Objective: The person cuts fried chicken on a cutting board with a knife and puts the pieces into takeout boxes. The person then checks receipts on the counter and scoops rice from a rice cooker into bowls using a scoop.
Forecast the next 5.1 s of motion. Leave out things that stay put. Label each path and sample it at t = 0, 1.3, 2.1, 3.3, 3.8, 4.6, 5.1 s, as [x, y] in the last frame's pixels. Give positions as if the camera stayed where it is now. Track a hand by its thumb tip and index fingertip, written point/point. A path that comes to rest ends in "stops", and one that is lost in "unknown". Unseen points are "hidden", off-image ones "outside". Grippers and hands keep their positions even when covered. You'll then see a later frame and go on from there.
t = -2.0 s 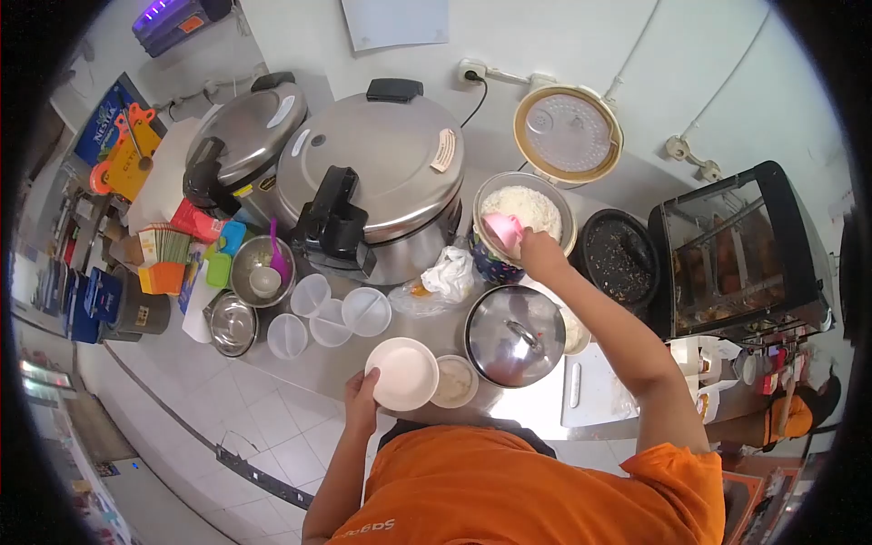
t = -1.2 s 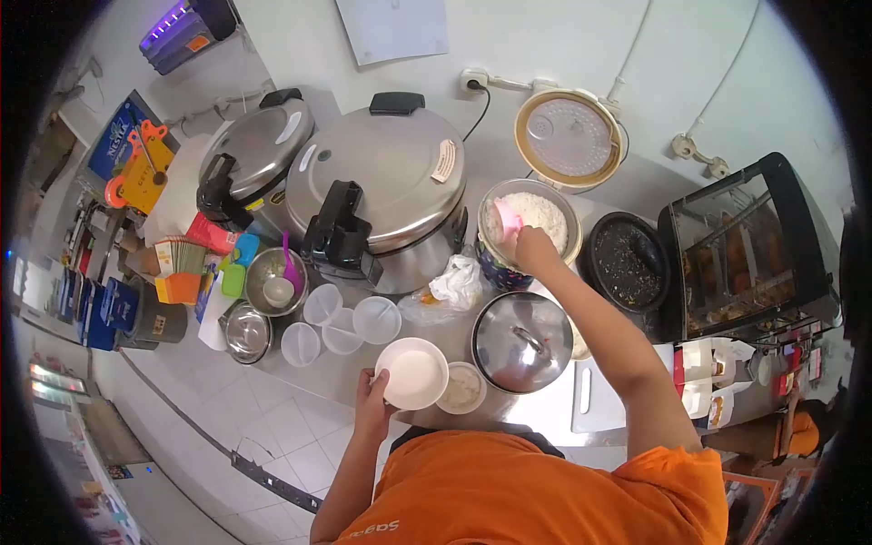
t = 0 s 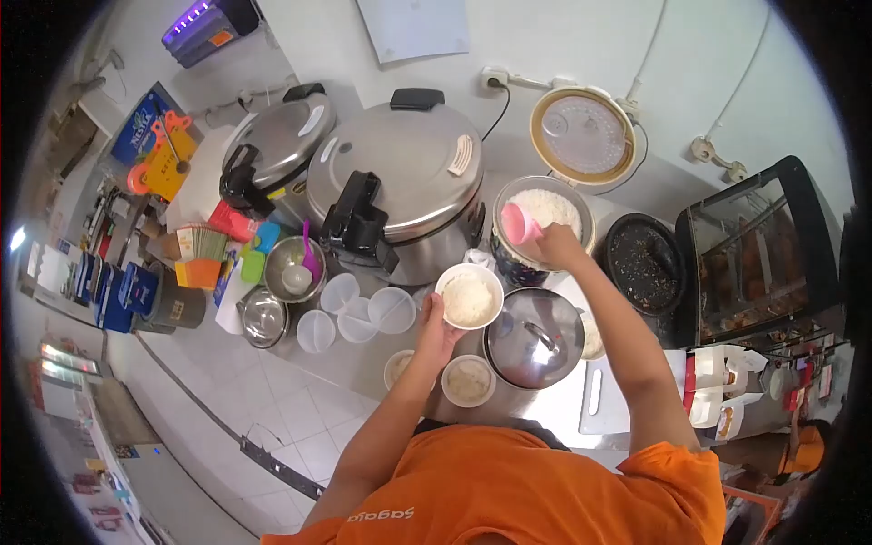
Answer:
pink rice scoop: [516, 223] [513, 259] [547, 240] [516, 215] [514, 213] [478, 381] [500, 334]
paper rice bowl: [469, 296] [407, 331] [367, 368] [367, 361] stops
left hand: [436, 295]/[447, 289] [372, 336]/[392, 324] [347, 370]/[361, 368] [347, 365]/[355, 364] [348, 370]/[358, 367] [343, 376]/[347, 376] [330, 379]/[330, 376]
right hand: [540, 238]/[545, 240] [539, 284]/[543, 287] [568, 242]/[577, 246] [538, 228]/[540, 229] [530, 221]/[535, 225] [496, 408]/[500, 388] [521, 366]/[524, 355]

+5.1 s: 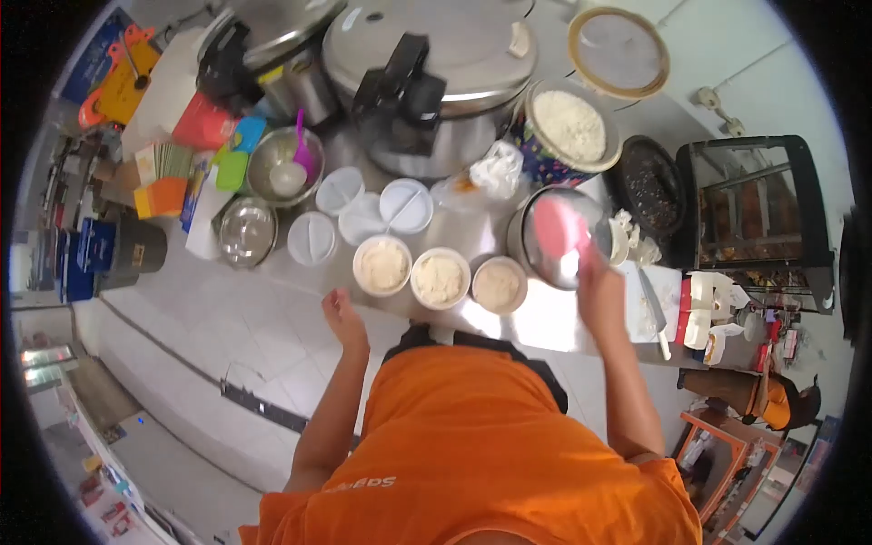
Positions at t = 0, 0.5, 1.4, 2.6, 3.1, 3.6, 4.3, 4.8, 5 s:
pink rice scoop: [559, 226] [597, 133] [580, 119] [628, 115] [594, 137] [576, 122] [453, 276] [489, 237] [638, 120]
left hand: [341, 293]/[336, 290] [401, 274]/[389, 265] [396, 310]/[378, 302] [387, 310]/[367, 303] [364, 396]/[346, 400] [369, 377]/[351, 376] [340, 338]/[325, 333] [335, 323]/[319, 316] [337, 326]/[322, 319]
right hand: [583, 261]/[584, 250] [618, 141]/[618, 137] [597, 145]/[598, 157] [642, 143]/[644, 137] [616, 149]/[610, 139] [599, 138]/[595, 146] [482, 290]/[484, 273] [508, 267]/[505, 268] [635, 153]/[621, 161]

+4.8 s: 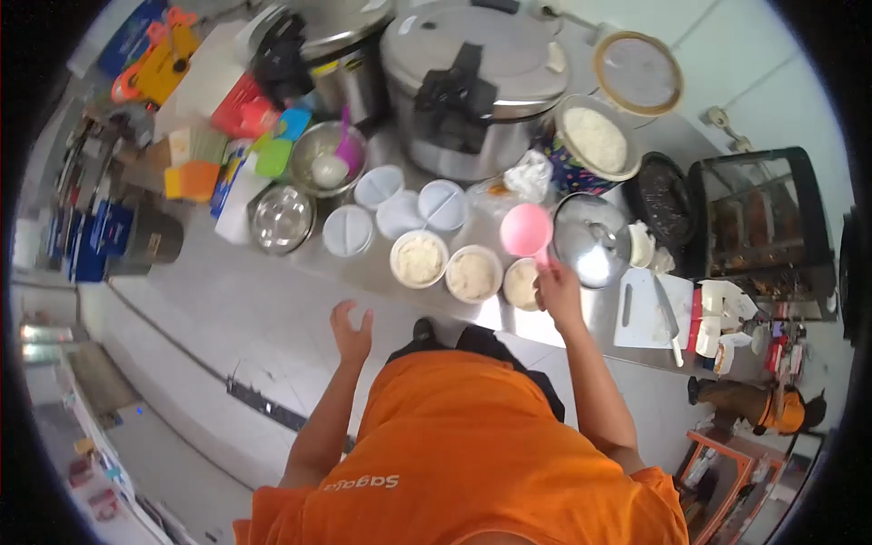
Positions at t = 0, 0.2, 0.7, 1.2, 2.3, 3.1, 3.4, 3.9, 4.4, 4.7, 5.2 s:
pink rice scoop: [527, 232] [658, 132] [715, 110] [629, 135] [637, 134] stops
paper rice bowl: [418, 259] [418, 259] [418, 259] [418, 259] [419, 259] [478, 295] [561, 350] [596, 309] stops
white rice cooker lid with gold inner rim: [638, 74] [638, 74] [619, 111] [593, 132] [603, 137] stops
dark takeout box with chicken and rice: [726, 356] [726, 356] [726, 356] [726, 356] [726, 356] [726, 356] [726, 356] [726, 356] [714, 355] [715, 357] [750, 376]
left hand: [368, 313]/[353, 305] [369, 317]/[354, 310] [363, 370]/[348, 370] [383, 337]/[370, 338] [412, 286]/[411, 291] [468, 318]/[470, 313] [551, 362]/[550, 358] [594, 338]/[588, 346] [701, 378]/[699, 376] [725, 358]/[722, 354] [738, 353]/[739, 340]
right hand: [543, 262]/[539, 263] [654, 161]/[642, 169] [696, 116]/[689, 113] [618, 152]/[635, 146] [542, 318]/[547, 319] [572, 344]/[570, 348] [617, 421]/[614, 419] [665, 422]/[662, 420] [729, 365]/[734, 360] [726, 363]/[726, 357] [754, 391]/[754, 389]

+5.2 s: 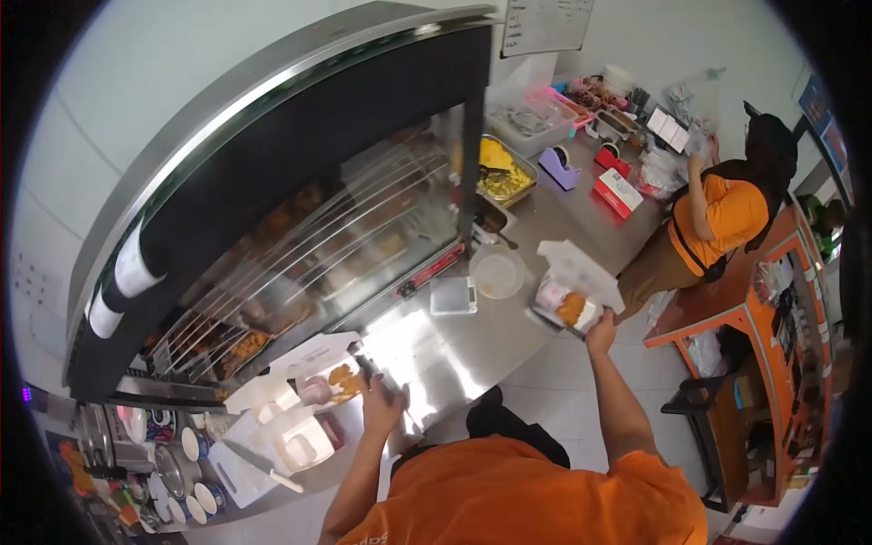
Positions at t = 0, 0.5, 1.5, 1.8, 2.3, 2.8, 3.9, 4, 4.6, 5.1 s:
dark takeout box with chicken and rice: [568, 305] [559, 197] stops
dark takeout box with chicken and rice: [331, 383] [379, 374] [588, 244] stops
red takeout box with wrapped rice: [305, 444] [305, 444] [305, 444] [304, 444] [315, 434] [305, 389] [245, 435] stops
sliding glass warmer door: [375, 225] [375, 225] [375, 225] [375, 225] [375, 225] [375, 225] [375, 225] [375, 225] [375, 225] [343, 241]
left hand: [398, 393]/[378, 377] [439, 384]/[426, 377] [383, 441]/[373, 437] [328, 445]/[305, 442] [248, 480]/[245, 480] [223, 461]/[224, 461] [342, 460]/[340, 459] [341, 469]/[340, 468] [315, 480]/[308, 471] [311, 500]/[303, 490]
right hand: [600, 314]/[601, 308] [543, 275]/[545, 272] [607, 244]/[613, 240] [497, 324]/[495, 316] [337, 417]/[335, 408] [329, 373]/[330, 362] [296, 394]/[281, 400] [287, 395]/[276, 398] [234, 384]/[243, 368] [252, 344]/[250, 325]

